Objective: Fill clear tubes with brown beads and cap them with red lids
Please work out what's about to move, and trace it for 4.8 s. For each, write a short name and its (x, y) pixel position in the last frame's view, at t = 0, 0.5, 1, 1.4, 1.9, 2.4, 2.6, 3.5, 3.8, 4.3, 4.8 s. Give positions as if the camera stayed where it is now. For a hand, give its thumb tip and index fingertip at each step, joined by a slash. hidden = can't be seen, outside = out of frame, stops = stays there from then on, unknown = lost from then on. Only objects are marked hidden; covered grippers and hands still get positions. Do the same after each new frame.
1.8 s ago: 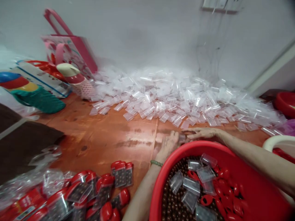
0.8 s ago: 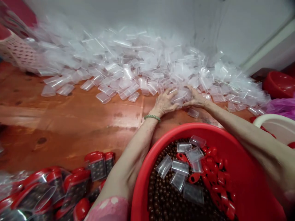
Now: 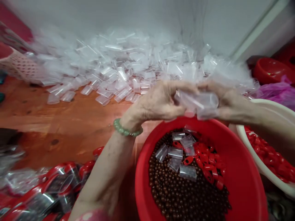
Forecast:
bunch of clear plastic tubes: (197, 103) (197, 154) (187, 149) (187, 149) (187, 149) (187, 149) (187, 149) hidden hidden hidden hidden
small bunch of clear plastic tubes: hidden (176, 107) (176, 107) (177, 105) (179, 104) (196, 97) (194, 126) (181, 148) hidden hidden hidden
left hand: (188, 108)/(197, 102) (184, 142)/(193, 136) (161, 117)/(156, 93) (172, 115)/(171, 98) (180, 114)/(179, 100) (197, 109)/(203, 94) (197, 136)/(198, 120) (172, 149)/(174, 130) (183, 169)/(189, 160) (173, 170)/(177, 168) (174, 170)/(180, 165)
right hand: (192, 117)/(187, 97) (202, 115)/(206, 117) (186, 116)/(182, 95) (178, 117)/(173, 94) (178, 112)/(172, 101) (189, 111)/(182, 93) (190, 137)/(182, 118) (183, 147)/(172, 129) (187, 137)/(177, 123) (186, 158)/(181, 152) (199, 161)/(195, 157)

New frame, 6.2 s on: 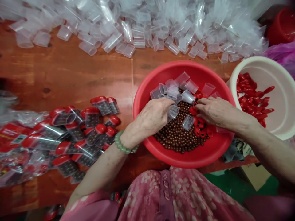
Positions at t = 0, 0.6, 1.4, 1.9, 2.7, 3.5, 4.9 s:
clear flat plastic tube: hidden hidden (169, 121) (169, 130) (172, 120) (163, 113) (163, 111)
left hand: (170, 107)/(176, 109) (176, 115)/(176, 99) (164, 108)/(168, 96) (159, 104)/(165, 98) (176, 133)/(181, 107) (174, 116)/(172, 109) (174, 115)/(170, 108)
right hand: (198, 113)/(198, 111) (172, 132)/(172, 113) (176, 128)/(170, 129) (167, 141)/(159, 130) (174, 134)/(160, 117) (188, 124)/(183, 123) (199, 122)/(194, 123)

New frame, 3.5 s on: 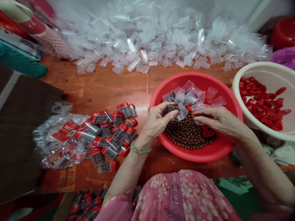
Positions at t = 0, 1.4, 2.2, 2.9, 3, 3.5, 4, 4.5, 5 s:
clear flat plastic tube: (172, 110) (172, 107) (172, 111) (173, 111) (172, 111) (169, 106) (163, 104) (166, 105) (169, 105)
red plastic lid: hidden (204, 122) (181, 109) (181, 103) (182, 104) (184, 103) (180, 105) (177, 105) (176, 94)
left hand: (180, 111)/(179, 107) (180, 109)/(177, 105) (186, 116)/(182, 107) (184, 113)/(183, 112) (182, 112)/(182, 112) (182, 110)/(178, 104) (176, 104)/(172, 102) (177, 105)/(178, 103) (178, 108)/(181, 105)
right hand: (194, 120)/(190, 120) (204, 120)/(200, 121) (190, 116)/(186, 105) (184, 106)/(178, 102) (187, 106)/(180, 103) (186, 102)/(186, 102) (187, 110)/(188, 105) (182, 110)/(171, 100) (177, 98)/(177, 88)

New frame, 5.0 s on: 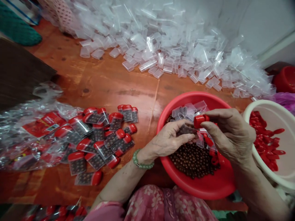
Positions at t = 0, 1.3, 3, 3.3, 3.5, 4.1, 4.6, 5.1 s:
clear flat plastic tube: (187, 129) (188, 129) (174, 146) (151, 140) (136, 136) (92, 125) stops
red plastic lid: (201, 120) (190, 122) (174, 137) (152, 132) (138, 129) (98, 120) stops
clear flat plastic tube: hidden hidden hidden (188, 132) (187, 132) (177, 130) (175, 141) (185, 138)
left hand: (199, 137)/(200, 132) (203, 133)/(194, 136) unknown
right hand: (200, 125)/(204, 115) (181, 135)/(184, 113) (177, 153)/(173, 128) (197, 127)/(194, 124) (189, 136)/(183, 128) (180, 132)/(178, 133) (174, 149)/(167, 141) (185, 150)/(174, 135)

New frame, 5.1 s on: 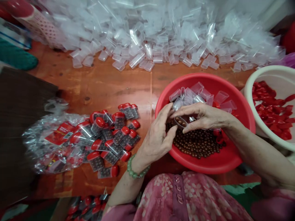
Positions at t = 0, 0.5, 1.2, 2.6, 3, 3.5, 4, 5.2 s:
clear flat plastic tube: (181, 122) (181, 123) (187, 121) (193, 125) (193, 124) (200, 135) (194, 134) (201, 121)
red plastic lid: hidden hidden (210, 122) (222, 107) (218, 116) (214, 136) (203, 136) (222, 115)
left hand: (176, 128)/(177, 104) (188, 127)/(187, 119) (196, 127)/(193, 121) (200, 140)/(196, 116) (205, 138)/(197, 119) (219, 146)/(203, 128) (211, 147)/(200, 127) (210, 131)/(211, 126)
right hand: (182, 132)/(171, 122) (199, 122)/(193, 118) (214, 121)/(203, 117) (217, 118)/(222, 102) (216, 121)/(217, 99) (221, 119)/(218, 115) (204, 140)/(198, 124) (223, 117)/(222, 108)

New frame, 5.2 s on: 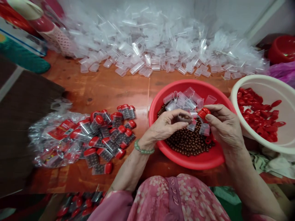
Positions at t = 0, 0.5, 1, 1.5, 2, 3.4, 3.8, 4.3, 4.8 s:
clear flat plastic tube: (184, 118) (181, 121) (180, 119) (178, 115) (181, 118) (178, 124) (178, 122) (176, 124) (174, 120)
red plastic lid: (204, 114) (191, 110) (191, 107) (196, 105) (186, 111) (181, 119) (180, 116) (178, 117) (177, 110)
left hand: (193, 127)/(194, 123) (190, 128)/(192, 121) (187, 128)/(187, 116) (184, 121)/(188, 116) (186, 124)/(192, 119) (186, 128)/(183, 131) (185, 123)/(183, 127) (182, 124)/(182, 131) (177, 115)/(182, 125)
right hand: (204, 115)/(204, 108) (192, 113)/(195, 106) (190, 110)/(194, 103) (196, 107)/(199, 100) (186, 115)/(188, 107) (178, 128)/(177, 115) (173, 132)/(175, 109) (173, 132)/(174, 110) (168, 133)/(174, 103)

